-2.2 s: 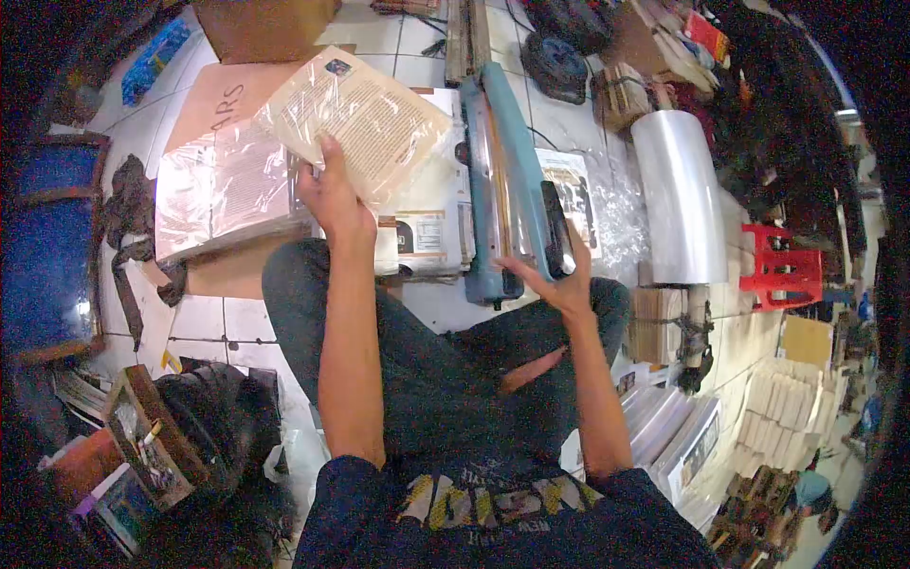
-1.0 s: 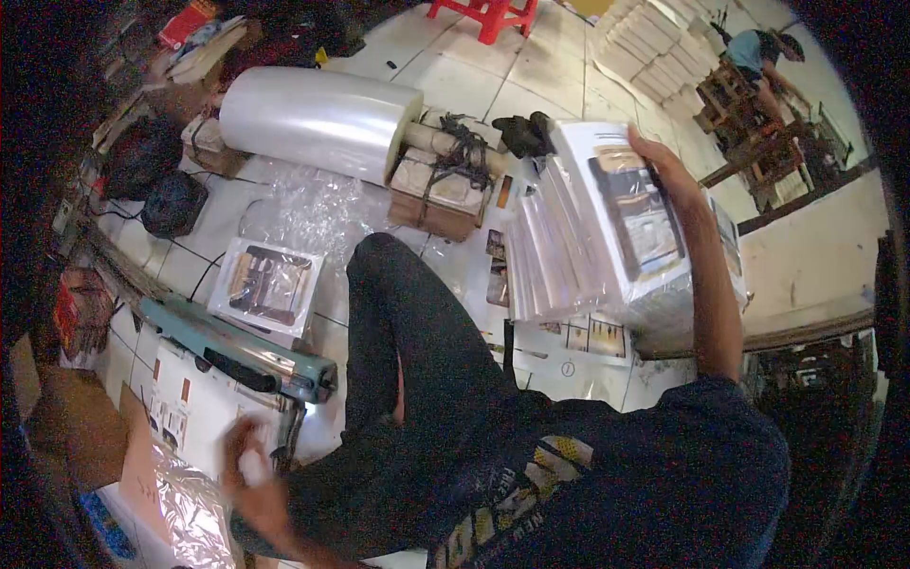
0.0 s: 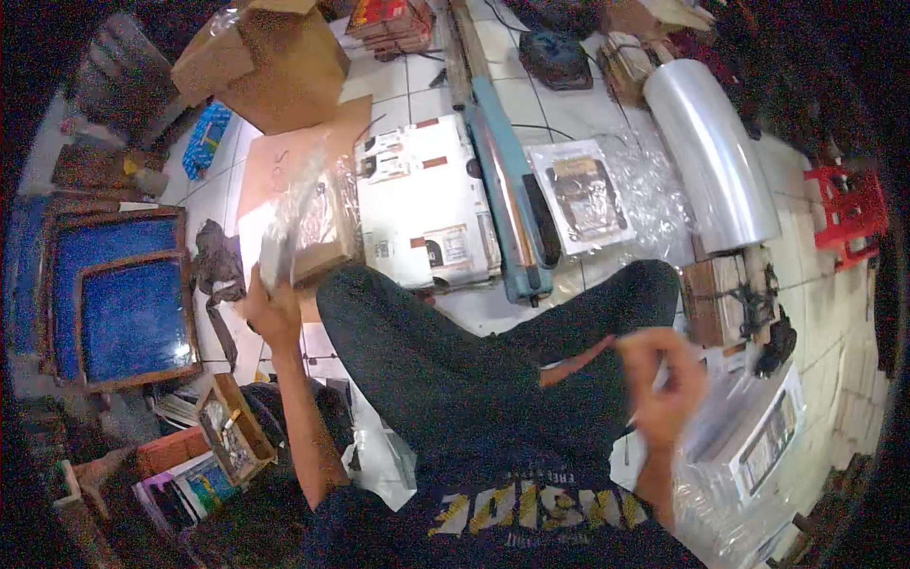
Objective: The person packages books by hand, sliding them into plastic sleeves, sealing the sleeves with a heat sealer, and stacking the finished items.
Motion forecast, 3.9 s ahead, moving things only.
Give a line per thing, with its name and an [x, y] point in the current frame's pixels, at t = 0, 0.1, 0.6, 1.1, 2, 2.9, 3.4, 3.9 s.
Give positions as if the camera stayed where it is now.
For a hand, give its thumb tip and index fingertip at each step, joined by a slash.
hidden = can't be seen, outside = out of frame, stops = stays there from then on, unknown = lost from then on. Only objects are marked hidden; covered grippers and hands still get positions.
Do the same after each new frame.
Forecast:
plastic-wrapped book: [282, 249] [283, 270] [337, 340] [338, 364] [460, 201] [458, 202] [462, 200] [472, 209]
plastic-wrapped book: [310, 178] [312, 185] [443, 329] [462, 337] [582, 181] [571, 184] stops
left hand: [282, 272]/[264, 254] [290, 302]/[268, 283] [373, 376]/[350, 345] [298, 359]/[306, 345] [428, 183]/[431, 203] [426, 176]/[434, 199] [432, 179]/[426, 190] [419, 210]/[413, 177]
right hand: [641, 349]/[639, 344] [521, 347]/[508, 336] [454, 334]/[454, 313] [484, 325]/[478, 313] [598, 171]/[597, 170] [537, 205]/[557, 182] [538, 212]/[553, 187] [494, 269]/[449, 235]

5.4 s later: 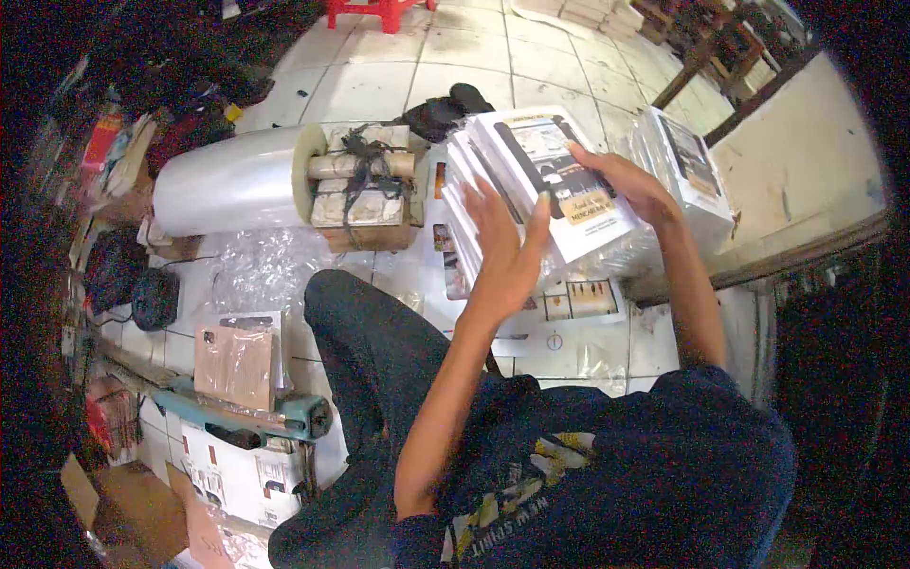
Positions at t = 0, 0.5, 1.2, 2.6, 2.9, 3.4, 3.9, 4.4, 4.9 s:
plastic-wrapped book: [566, 182] [538, 183] stops
plastic-wrapped book: [235, 367] [235, 367] [226, 383] [326, 381] [311, 420] [231, 442] [234, 440] [235, 442] [189, 492]
teal heat sealer: [245, 410] [245, 410] [245, 410] [245, 410] [245, 410] [245, 410] [211, 435] [223, 421] [218, 433]
left hand: [542, 211]/[477, 180] [342, 389]/[360, 384] [283, 419]/[301, 373] [302, 412]/[300, 396] [289, 445]/[293, 435] [209, 470]/[216, 466] [216, 467]/[223, 465] [217, 465]/[225, 462] [197, 531]/[193, 525]
right hand: [574, 144]/[565, 176] [285, 311]/[287, 300] [237, 349]/[237, 338] [300, 288]/[318, 309] [328, 384]/[335, 381] [228, 394]/[227, 394] [186, 435]/[187, 409] [230, 430]/[220, 403] [193, 437]/[189, 414]

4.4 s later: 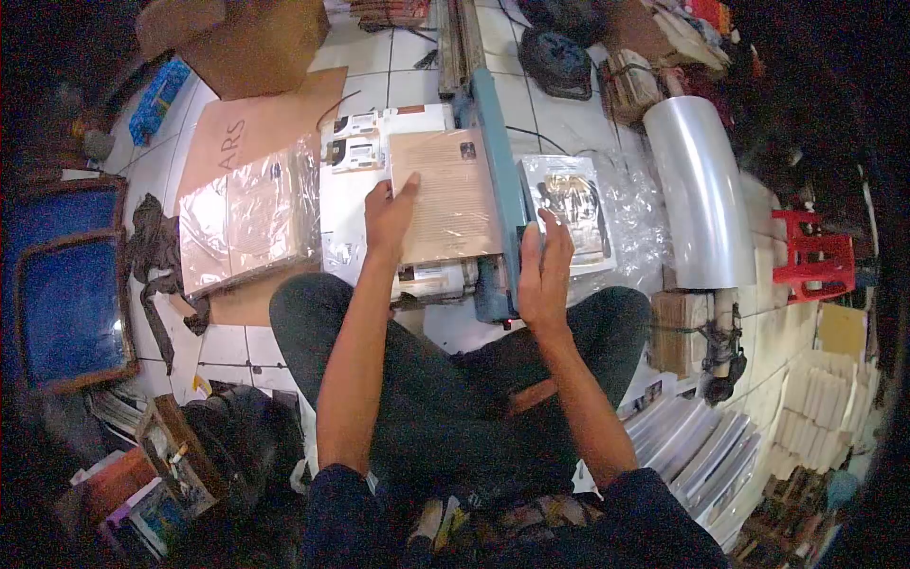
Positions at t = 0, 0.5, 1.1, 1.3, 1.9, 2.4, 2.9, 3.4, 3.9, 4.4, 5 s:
plastic-wrapped book: [442, 195] [366, 125] [288, 189] [322, 175] [646, 446] [745, 535] [738, 498] hidden hidden hidden hidden
stack of wrapped books: hidden hidden hidden hidden hidden hidden hidden [721, 483] [697, 448] [714, 485] [643, 397]
left hand: [418, 175]/[415, 182] [321, 148]/[320, 134] [285, 170]/[325, 124] [323, 164]/[372, 127] [634, 363]/[628, 415] [602, 372]/[601, 365] [721, 439]/[712, 426] [733, 464]/[712, 431] [683, 433]/[679, 432] [725, 481]/[712, 466] [581, 426]/[588, 367]
right hand: [527, 232]/[546, 210] [560, 201]/[566, 183] [530, 264]/[545, 248] [620, 225]/[635, 210] [727, 470]/[747, 444] [740, 526]/[731, 506] [741, 500]/[730, 496] [745, 502]/[731, 481] [729, 469]/[729, 444] [743, 503]/[734, 480] [633, 482]/[707, 401]

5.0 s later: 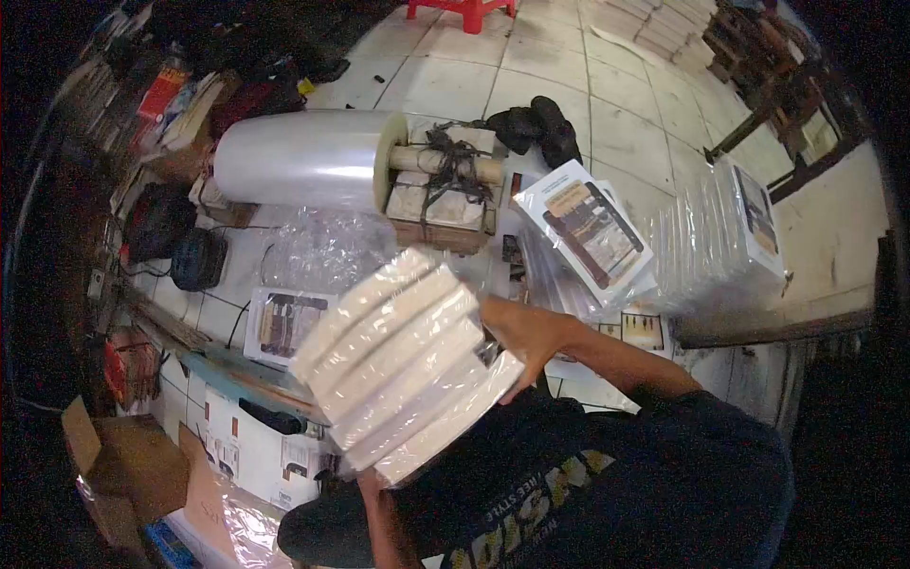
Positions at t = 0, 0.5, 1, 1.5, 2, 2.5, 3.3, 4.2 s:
stack of wrapped books: [405, 366] [400, 384] [413, 368] [405, 363] [410, 367] [412, 364] [399, 370] [397, 375]
left hand: [410, 437]/[376, 396] [423, 425]/[393, 389] [425, 427]/[397, 391] [424, 424]/[399, 387] [423, 421]/[400, 386] [423, 426]/[401, 392] [426, 431]/[407, 400] [416, 453]/[386, 379]
right hand: [505, 402]/[447, 273] [511, 281]/[499, 185] [455, 215]/[461, 199] [451, 203]/[453, 202] [453, 213]/[451, 207] [450, 230]/[446, 225] [398, 441]/[375, 447] [403, 439]/[373, 452]

